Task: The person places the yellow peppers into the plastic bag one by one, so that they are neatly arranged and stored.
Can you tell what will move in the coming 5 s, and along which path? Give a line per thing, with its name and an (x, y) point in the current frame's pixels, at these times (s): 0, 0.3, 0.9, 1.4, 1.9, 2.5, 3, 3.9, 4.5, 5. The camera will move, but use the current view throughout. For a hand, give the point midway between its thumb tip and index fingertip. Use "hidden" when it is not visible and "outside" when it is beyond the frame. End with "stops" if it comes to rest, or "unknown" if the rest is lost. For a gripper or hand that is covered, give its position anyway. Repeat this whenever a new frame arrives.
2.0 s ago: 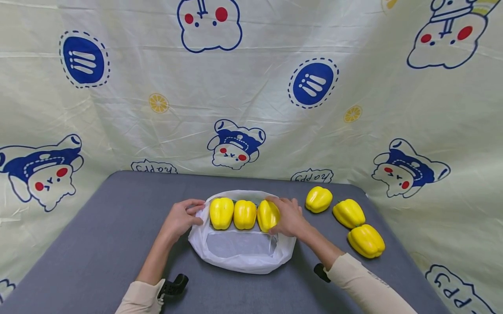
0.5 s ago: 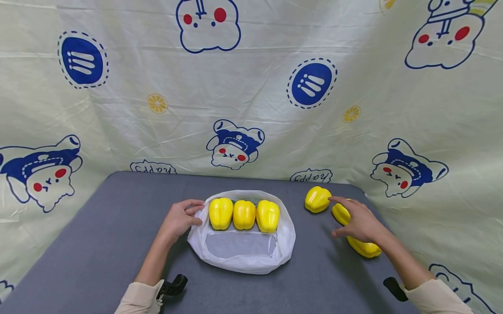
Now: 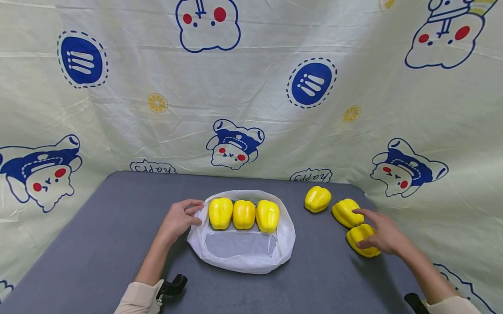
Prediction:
yellow bell pepper: (363, 240) (363, 240) (363, 240) (364, 242) (365, 243) (364, 244) (364, 243) (344, 228) (317, 215) (297, 210)
right hand: (362, 227) (367, 233) (367, 237) (370, 239) (371, 240) (369, 239) (368, 239) (350, 224) (325, 211) (304, 205)

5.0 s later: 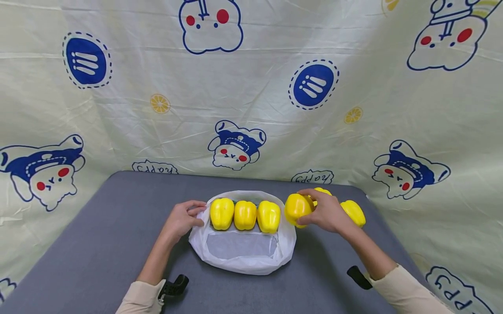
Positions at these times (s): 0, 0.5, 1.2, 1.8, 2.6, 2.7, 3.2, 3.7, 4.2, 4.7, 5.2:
yellow bell pepper: (299, 210) (276, 210) (248, 218) (227, 232) (219, 238) stops
right hand: (305, 207) (283, 207) (256, 215) (234, 228) (226, 233) (226, 234) (222, 235) (222, 234) (224, 231) (243, 219) (280, 207)

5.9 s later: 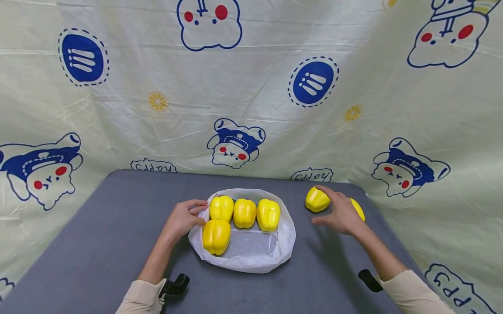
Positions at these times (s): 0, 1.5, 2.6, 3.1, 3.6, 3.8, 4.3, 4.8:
yellow bell pepper: (356, 209) (346, 212) stops
right hand: (321, 203) (350, 207) (356, 212) stops

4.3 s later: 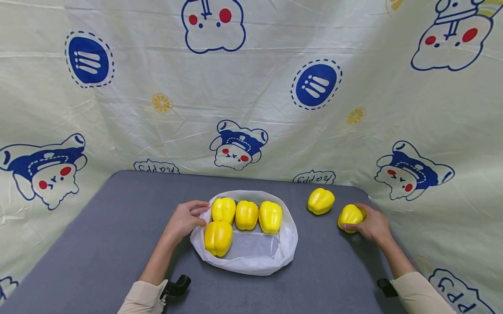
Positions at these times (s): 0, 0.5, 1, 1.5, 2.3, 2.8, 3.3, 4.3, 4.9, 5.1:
yellow bell pepper: (351, 218) (353, 215) (349, 212) (337, 208) (315, 208) (302, 209) (281, 214) (250, 236) (244, 241) (244, 242)
right hand: (358, 214) (359, 212) (354, 209) (342, 204) (320, 204) (308, 206) (286, 212) (255, 232) (249, 238) (249, 240)

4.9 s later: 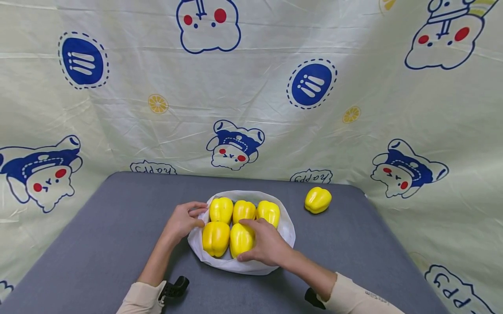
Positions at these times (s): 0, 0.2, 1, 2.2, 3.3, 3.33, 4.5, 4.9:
right hand: (247, 238) (247, 240) (246, 240) (279, 204) (322, 187) (322, 188) (323, 196) (323, 195)

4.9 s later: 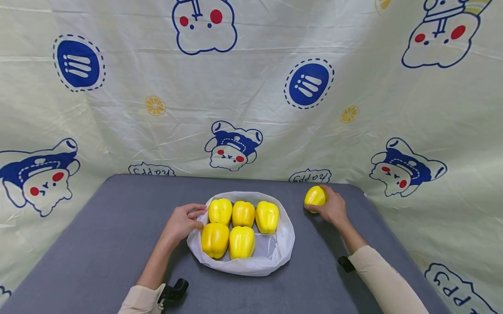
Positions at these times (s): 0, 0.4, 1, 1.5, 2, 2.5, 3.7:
yellow bell pepper: (315, 199) (313, 198) (297, 203) (277, 224) (270, 243) (268, 247) (267, 248)
right hand: (322, 195) (319, 194) (302, 201) (281, 222) (274, 241) (273, 244) (271, 245)

